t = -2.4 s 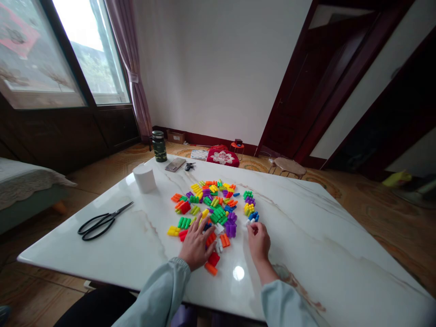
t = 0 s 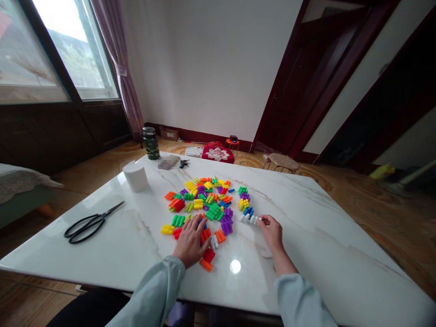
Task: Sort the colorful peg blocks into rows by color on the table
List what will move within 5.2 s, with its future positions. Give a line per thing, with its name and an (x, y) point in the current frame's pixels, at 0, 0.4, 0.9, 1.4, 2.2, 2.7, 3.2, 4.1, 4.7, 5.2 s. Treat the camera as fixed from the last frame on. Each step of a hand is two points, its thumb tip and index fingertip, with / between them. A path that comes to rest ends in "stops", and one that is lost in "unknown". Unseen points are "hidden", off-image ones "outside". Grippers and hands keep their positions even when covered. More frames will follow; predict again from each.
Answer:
white peg block: (214, 242) (214, 242) (213, 243) (211, 237) (242, 220) (249, 229) (246, 223) stops
orange peg block: (206, 235) (206, 235) (206, 235) (206, 235) (206, 235) (206, 235) (206, 235) (210, 233) (248, 231) (247, 228)
right hand: (259, 219)/(260, 219) (259, 218)/(259, 216) (217, 246)/(209, 239) (214, 238)/(207, 232) (248, 220)/(242, 218) (251, 229)/(252, 227) (251, 223)/(253, 227) (215, 231)/(211, 232) (254, 230)/(253, 226) (253, 228)/(252, 225)

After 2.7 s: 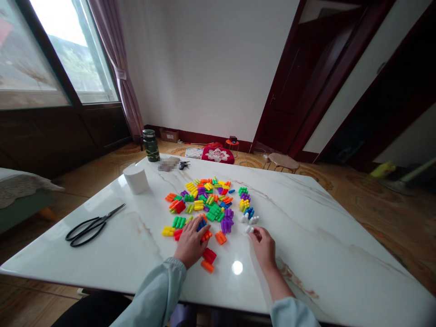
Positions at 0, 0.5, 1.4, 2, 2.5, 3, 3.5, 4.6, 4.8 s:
white peg block: (249, 229) (247, 223) stops
orange peg block: (207, 235) (207, 235) (210, 234) (248, 230) (248, 228) stops
orange peg block: (221, 238) (221, 238) (221, 238) (221, 238) (221, 238) (221, 238) (220, 236) (256, 226) (255, 225)
right hand: (251, 229)/(252, 227) (251, 223)/(253, 227) (215, 232)/(212, 233) (254, 230)/(253, 226) (254, 227)/(253, 225) (254, 226)/(253, 223) (222, 237)/(219, 234) (258, 227)/(255, 222) (257, 226)/(255, 221)

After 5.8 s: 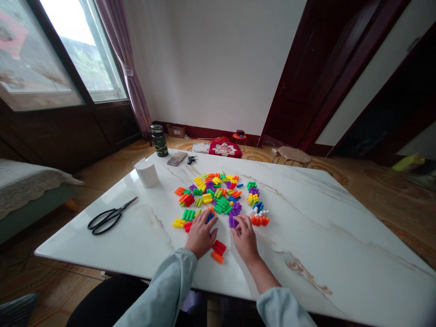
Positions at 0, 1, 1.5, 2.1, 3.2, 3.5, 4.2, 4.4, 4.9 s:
red peg block: (219, 247) (219, 247) (221, 247) (223, 232) (262, 227) (257, 225) stops
left hand: (216, 228)/(219, 219) (223, 209)/(222, 198) (221, 249)/(225, 238) (218, 236)/(225, 221) (223, 234)/(227, 229) (224, 232)/(228, 234) (223, 237)/(223, 237) (225, 231)/(227, 232) (218, 231)/(229, 226)
right hand: (235, 227)/(233, 217) (234, 226)/(233, 219) (233, 225)/(234, 219) (228, 231)/(223, 230) (257, 226)/(257, 225) (238, 228)/(237, 231) stops

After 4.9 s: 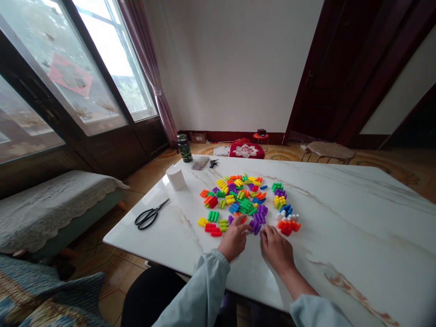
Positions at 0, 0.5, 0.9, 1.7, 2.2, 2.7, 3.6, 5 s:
red peg block: (213, 202) (214, 201) (257, 238) (305, 242) (299, 231) stops
red peg block: (213, 230) (213, 230) (213, 230) (213, 230) (213, 230) (213, 230) (243, 234) (240, 229)
yellow peg block: (202, 223) (202, 223) (202, 223) (202, 223) (202, 223) (202, 223) (228, 220) (224, 219)
left hand: (243, 234)/(255, 230) (215, 202)/(216, 197) (252, 237)/(258, 236) (253, 238)/(257, 238) (253, 238)/(257, 240) (251, 237)/(257, 236) (247, 240)/(250, 234) (236, 225)/(237, 230)
right hand: (263, 233)/(263, 235) (264, 233)/(263, 234) (258, 236)/(256, 229) (312, 245)/(305, 240) (307, 236)/(307, 230) (257, 233)/(254, 236) (257, 234)/(255, 227) (241, 236)/(240, 237)

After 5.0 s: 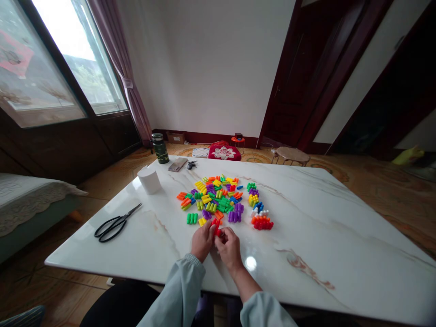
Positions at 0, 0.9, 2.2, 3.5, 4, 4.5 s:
red peg block: (217, 228) (264, 232) stops
left hand: (213, 225)/(214, 230) (216, 227)/(215, 225) (218, 234)/(219, 230) (218, 231)/(223, 225) (224, 223)/(220, 209) (225, 221)/(225, 217)
right hand: (217, 235)/(217, 236) (266, 235)/(266, 229) (268, 228)/(266, 223) (228, 221)/(229, 223) (232, 218)/(233, 208) (231, 218)/(232, 208)

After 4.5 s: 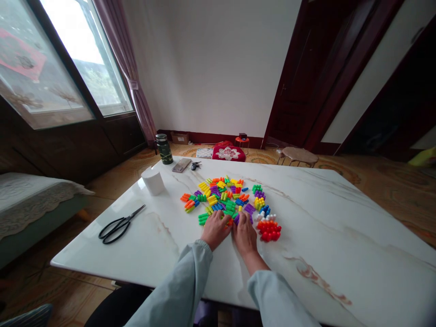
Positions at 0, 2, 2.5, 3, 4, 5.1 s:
pile of colorful peg blocks: (221, 197) (221, 197) (221, 197) (221, 197) (224, 207) (220, 207)
left hand: (230, 225)/(231, 220) (195, 181)/(197, 181) (180, 201)/(186, 198) (213, 213)/(209, 205) (196, 193)/(193, 190) (242, 250)/(246, 222)

